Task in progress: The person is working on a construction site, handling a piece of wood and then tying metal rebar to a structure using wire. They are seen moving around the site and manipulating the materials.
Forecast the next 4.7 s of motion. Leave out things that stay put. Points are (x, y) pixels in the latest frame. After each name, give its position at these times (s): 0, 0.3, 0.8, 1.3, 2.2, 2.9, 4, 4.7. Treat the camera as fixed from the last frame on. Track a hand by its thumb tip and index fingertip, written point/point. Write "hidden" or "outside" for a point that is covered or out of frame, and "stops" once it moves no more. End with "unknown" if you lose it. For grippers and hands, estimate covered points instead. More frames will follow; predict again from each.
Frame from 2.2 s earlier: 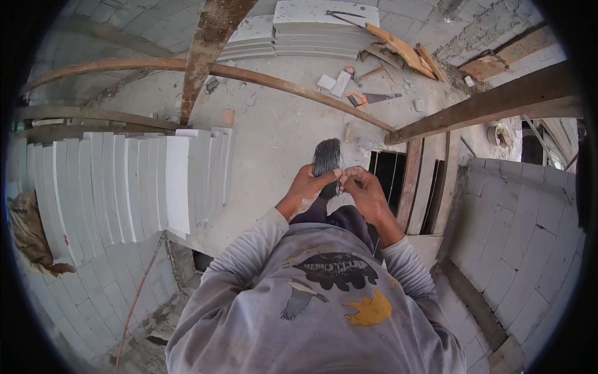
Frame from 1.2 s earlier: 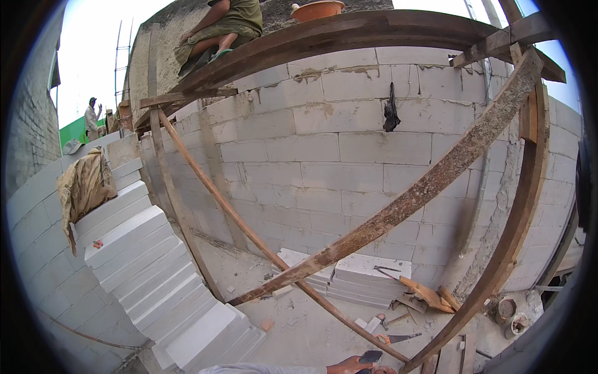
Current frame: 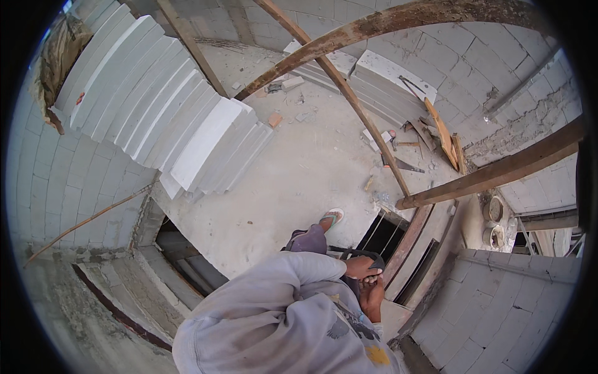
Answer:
dark coil of tie wire: (366, 258) (343, 285) (324, 281) (328, 275) (355, 285) (348, 237) (331, 221) (324, 243)
left hand: (380, 272)/(370, 278) (358, 292)/(345, 290) (344, 302)/(333, 299) (351, 306)/(340, 300) (365, 321)/(365, 313) (348, 290)/(343, 281) (334, 258)/(322, 259) (332, 286)/(327, 281)
right hand: (382, 274)/(375, 277) (357, 296)/(354, 298) (354, 318)/(351, 320) outside outside/(300, 373) (427, 314)/(429, 307) (417, 278)/(418, 276) (395, 308)/(397, 304)

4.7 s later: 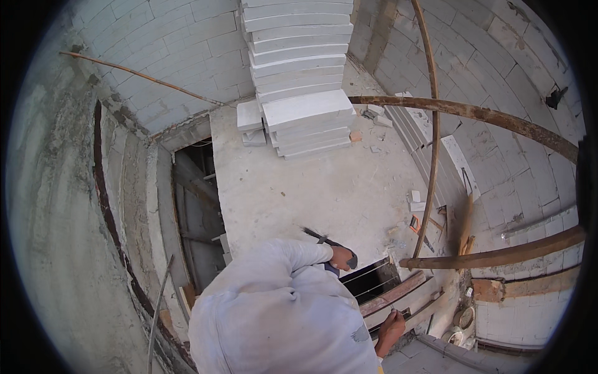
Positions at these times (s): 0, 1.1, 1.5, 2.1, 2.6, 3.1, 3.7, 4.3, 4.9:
dark coil of tie wire: (334, 249) (336, 294) (328, 346) (310, 353) stops
thin strands of tie wire: hidden hidden hidden (315, 364) (341, 360) outside (432, 322) (441, 310) (424, 335)
left hand: (347, 271)/(343, 266) (326, 324)/(332, 321) (301, 369)/outside outside outside (382, 369)/(375, 368) (426, 317)/(420, 320) (437, 305)/(432, 308) (416, 330)/(411, 330)
right hand: (394, 312)/(394, 312) (238, 325)/(234, 318) (214, 314)/(213, 306) (290, 355)/(297, 361) (295, 335)/(303, 337) outside (445, 328)/(447, 326) (453, 313)/(458, 309) (439, 341)/(443, 339)

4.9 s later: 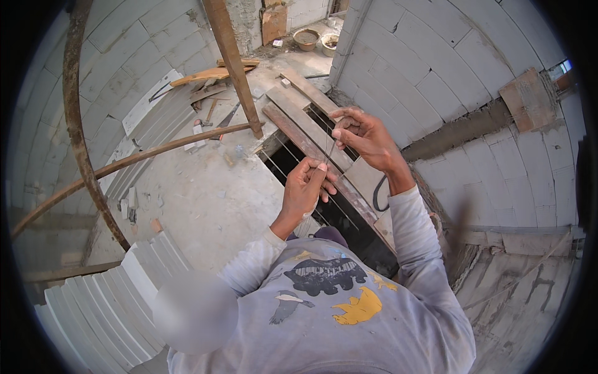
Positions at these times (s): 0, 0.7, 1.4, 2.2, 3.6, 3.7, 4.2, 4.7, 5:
thin strands of tie wire: (330, 151) (383, 172) (400, 184) (395, 187) (315, 96) (338, 75) (332, 52) (318, 37) (281, 52)
left hand: (324, 165)/(326, 168) (374, 177)/(373, 178) (397, 192)/(396, 195) (394, 198)/(395, 200) (280, 33)/(281, 35) (278, 31)/(278, 32) (248, 26)/(249, 26) (240, 29)/(241, 27) (201, 49)/(206, 46)
right hand: (337, 132)/(333, 121) (397, 154)/(388, 151) (410, 176)/(405, 172) (399, 191)/(397, 176) (349, 157)/(345, 165) (408, 114)/(401, 120) (398, 72)/(387, 80) (382, 50)/(378, 55) (347, 62)/(345, 67)

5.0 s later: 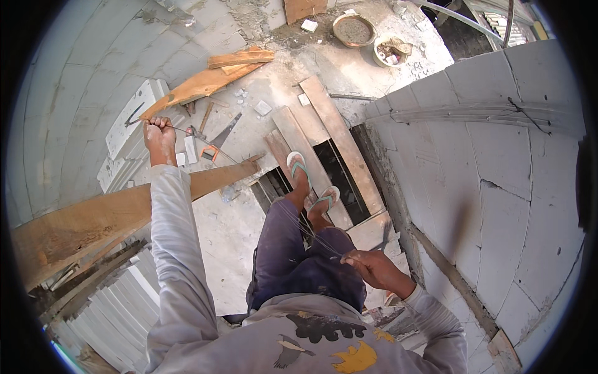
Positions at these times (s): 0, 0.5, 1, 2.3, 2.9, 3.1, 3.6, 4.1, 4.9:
thin strands of tie wire: (257, 187) (250, 121) (200, 54) (202, 67) (194, 27) (199, 50) (198, 41) (202, 43) (222, 56)
left hand: (147, 117)/(151, 117) (188, 111)/(195, 107) (133, 108)/(134, 105) (120, 135)/(119, 133) (120, 154)/(119, 153) (121, 160)/(119, 159) (120, 152)/(119, 151) (117, 168)/(118, 168) (128, 157)/(129, 153)
right hand: (353, 260)/(348, 258) (331, 139)/(328, 135) (281, 8)/(288, 19) (326, 8)/(326, 17) outside outside outside outside outside

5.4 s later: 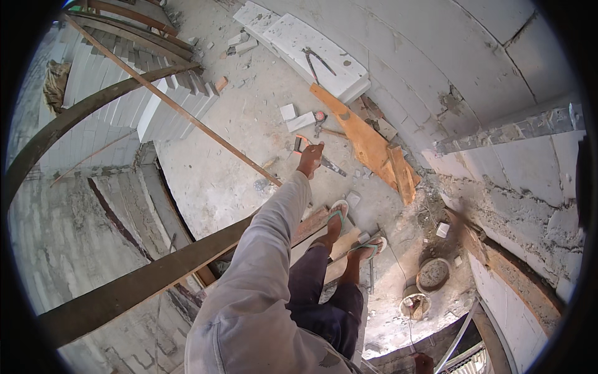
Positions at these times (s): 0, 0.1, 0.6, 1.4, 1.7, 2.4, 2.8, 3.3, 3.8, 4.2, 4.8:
thin strands of tie wire: (385, 243) (387, 246) (375, 276) (393, 299) (388, 300) hidden hidden hidden outside (208, 369) (218, 354)
tapered orange wooden plank: (366, 142) (366, 142) (361, 141) (362, 199) (381, 266) (358, 326) (347, 346) outside (229, 370) outside (223, 366)
left hand: (323, 142)/(321, 148) (329, 130)/(323, 134) (325, 89)/(321, 92) (383, 276)/(398, 264) (365, 355)/(378, 352) outside outside (289, 344)/(310, 353) outside outside outside/(268, 373)
right hand: (417, 354)/(413, 354) (412, 349)/(409, 349) (379, 346)/(375, 346) (387, 333)/(398, 323) (383, 329)/(386, 317) (344, 332)/(364, 335) (318, 358)/(318, 353) outside outside/(202, 373) (221, 337)/(225, 330) (216, 353)/(220, 354)

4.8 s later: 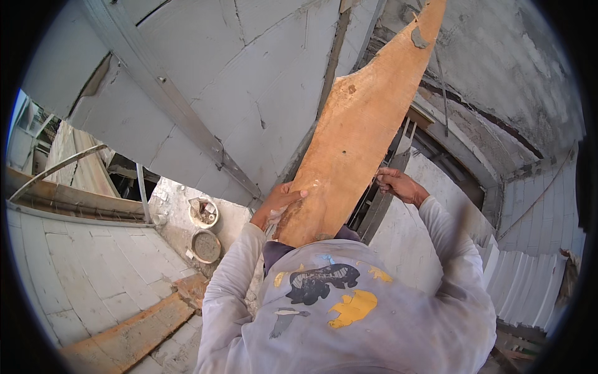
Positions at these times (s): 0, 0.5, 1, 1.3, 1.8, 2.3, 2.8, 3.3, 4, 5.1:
thin strands of tie wire: (374, 179) (380, 197) hidden hidden hidden (351, 134) (351, 111) (358, 101) (340, 118) (407, 96)
tapered orange wooden plank: (363, 126) (380, 132) (378, 122) (383, 102) (436, 127) (451, 137) (441, 104) (458, 97) (447, 87) (385, 17)
left hand: (307, 192)/(309, 189) (325, 188)/(326, 187) (337, 167)/(336, 169) (347, 144)/(344, 147) (379, 159)/(379, 158) (393, 165)/(390, 163) (396, 143)/(391, 140) (412, 135)/(411, 134) (403, 132)/(400, 128) (373, 82)/(364, 74)
right hand: (378, 180)/(372, 182) (386, 198)/(384, 200) (406, 194)/(405, 191) (408, 187)/(404, 183) (423, 175)/(425, 181) (426, 209)/(420, 215) (432, 193)/(422, 198) (435, 162)/(427, 163) (417, 160)/(409, 158) (435, 136)/(427, 140)

